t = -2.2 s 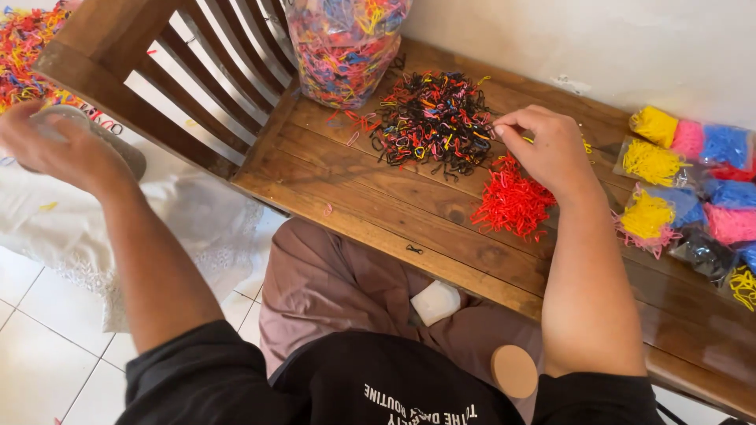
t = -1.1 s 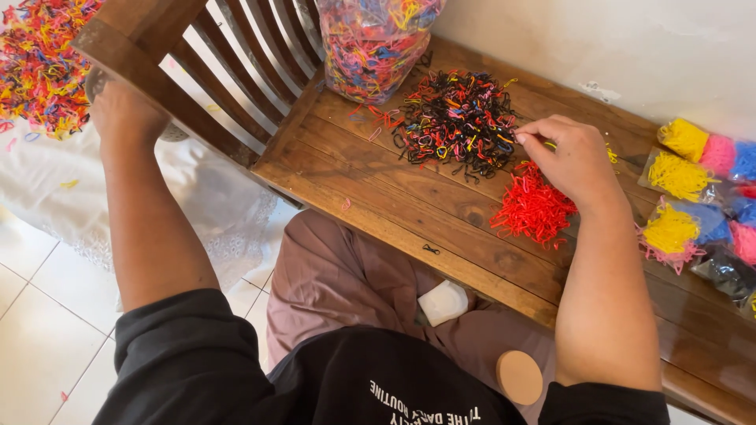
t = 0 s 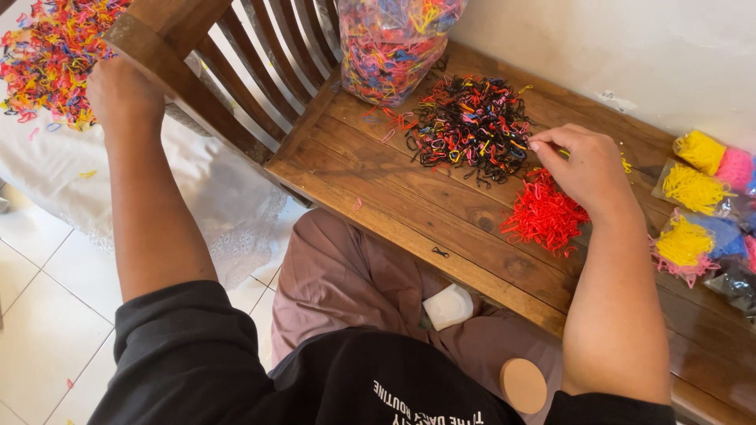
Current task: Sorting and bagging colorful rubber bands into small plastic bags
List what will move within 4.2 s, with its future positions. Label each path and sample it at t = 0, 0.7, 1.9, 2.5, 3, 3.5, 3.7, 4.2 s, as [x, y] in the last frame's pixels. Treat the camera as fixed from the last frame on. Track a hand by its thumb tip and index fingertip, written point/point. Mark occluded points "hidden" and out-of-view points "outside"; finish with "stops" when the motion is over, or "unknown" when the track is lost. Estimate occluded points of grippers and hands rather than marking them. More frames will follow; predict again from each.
small clear plastic bag: hidden hidden hidden hidden hidden [348, 74] [360, 107] [346, 97]
small clear plastic bag: hidden hidden hidden hidden hidden [348, 115] [342, 144] [346, 108]
left hand: [142, 82]/[136, 84] [172, 76]/[150, 56] [147, 86]/[140, 76] [135, 54]/[123, 54] [22, 14]/[27, 22] [331, 73]/[333, 72] [349, 108]/[357, 97] [335, 74]/[343, 71]

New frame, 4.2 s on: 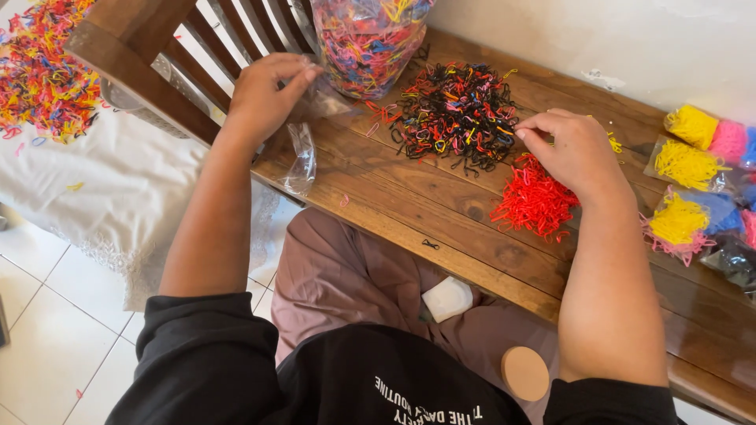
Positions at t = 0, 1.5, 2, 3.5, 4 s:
small clear plastic bag: [325, 94] [533, 93] [545, 96] [532, 140] [531, 139]
left hand: [312, 73]/[320, 68] [557, 94]/[545, 85] [547, 109]/[543, 97] [546, 124]/[551, 91] [547, 121]/[551, 84]
right hand: [523, 131]/[517, 132] [530, 121]/[541, 99] [538, 119]/[552, 95] [556, 119]/[566, 83] [548, 111]/[553, 103]

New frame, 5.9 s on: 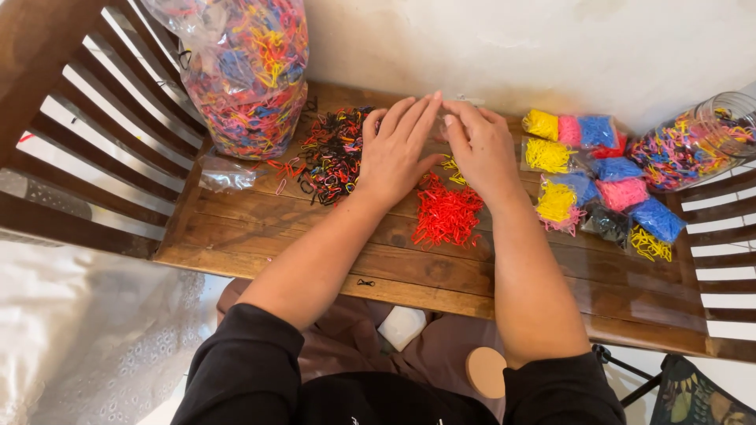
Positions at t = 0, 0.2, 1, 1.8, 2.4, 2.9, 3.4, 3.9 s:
small clear plastic bag: [437, 128] [432, 132] [436, 136] [447, 138] [457, 135] [465, 132] [456, 126] [456, 123]
bunch of yellow rubber bands: [454, 169] [454, 169] [469, 156] [477, 141] [484, 136] [481, 132] [461, 126] [458, 124]
left hand: [438, 159]/[438, 99] [431, 149]/[429, 105] [434, 153]/[431, 122] [434, 156]/[435, 127] [441, 154]/[443, 128] [450, 150]/[455, 125] [453, 144]/[450, 116] [458, 147]/[453, 115]
right hand: [446, 117]/[441, 105] [436, 127]/[429, 118] [462, 180]/[472, 142] [474, 142]/[469, 130] [469, 140]/[469, 126] [471, 138]/[465, 121] [477, 130]/[464, 105] [471, 122]/[459, 95]

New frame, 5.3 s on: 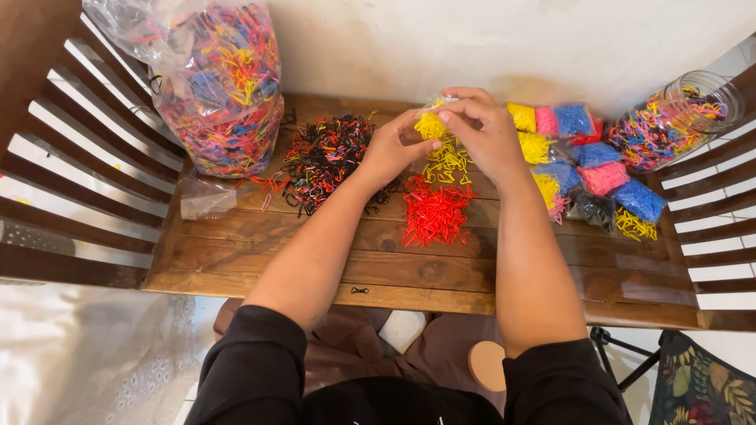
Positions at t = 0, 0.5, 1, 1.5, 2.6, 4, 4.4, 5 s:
small clear plastic bag: [432, 120] [413, 103] stops
bunch of yellow rubber bands: [431, 125] [412, 106] stops
left hand: [445, 144]/[439, 112] [421, 121]/[414, 104] stops
right hand: [442, 115]/[436, 110] [440, 182]/[436, 169] [431, 157]/[437, 149] [449, 144]/[451, 140] [454, 150]/[447, 144] [455, 154]/[452, 142] [453, 157]/[454, 138] [425, 149]/[426, 142]

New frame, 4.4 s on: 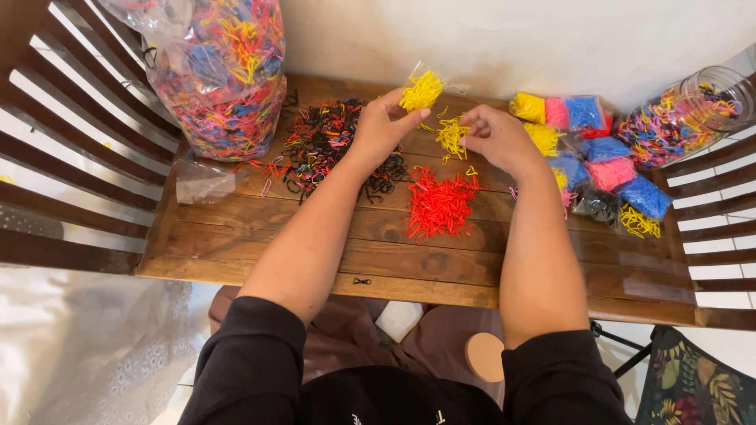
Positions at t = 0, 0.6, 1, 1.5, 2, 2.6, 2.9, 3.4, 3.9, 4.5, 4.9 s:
small clear plastic bag: [423, 89] [421, 89] [428, 95] [443, 107] [447, 113] [445, 113] [446, 107] [427, 95] [410, 84] stops
bunch of yellow rubber bands: [422, 92] [420, 93] [426, 97] [439, 112] [447, 117] [444, 115] [444, 110] [425, 98] [409, 85] stops
left hand: [426, 107]/[420, 90] [427, 107]/[423, 92] [436, 116]/[429, 94] [438, 132]/[438, 110] [439, 137]/[441, 120] [449, 135]/[449, 112] [447, 133]/[448, 110] [437, 114]/[433, 88] [422, 98]/[413, 78] stops
right hand: [460, 145]/[462, 126] [432, 136]/[433, 129] [451, 144]/[451, 142] [486, 99]/[492, 86] [464, 115]/[465, 99] [463, 112]/[456, 99] [483, 104]/[462, 86] [468, 120]/[469, 110] [415, 125]/[416, 104] [421, 121]/[425, 96] [464, 139]/[468, 133]

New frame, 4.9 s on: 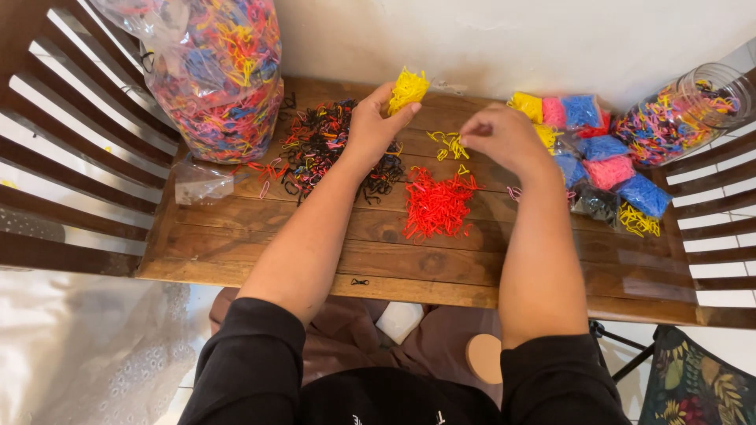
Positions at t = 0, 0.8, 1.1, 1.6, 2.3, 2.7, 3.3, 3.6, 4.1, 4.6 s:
small clear plastic bag: [410, 89] [412, 90] [412, 89] [411, 88] [411, 91] [416, 98] [434, 116] [436, 112] [434, 108] [430, 108]
bunch of yellow rubber bands: [409, 90] [411, 92] [410, 90] [409, 90] [409, 92] [415, 101] [433, 119] [435, 115] [432, 112] [426, 110]
left hand: [420, 103]/[413, 84] [422, 103]/[414, 85] [421, 104]/[415, 85] [421, 102]/[414, 84] [421, 105]/[415, 87] [425, 115]/[421, 92] [437, 134]/[441, 107] [439, 134]/[441, 107] [438, 131]/[439, 108] [436, 126]/[433, 99]
right hand: [461, 141]/[465, 135] [477, 132]/[472, 126] [435, 133]/[433, 127] [442, 137]/[442, 136] [435, 146]/[436, 149] [442, 139]/[439, 136] [450, 111]/[445, 100] [467, 108]/[444, 92] [468, 102]/[443, 90] [437, 155]/[446, 141]

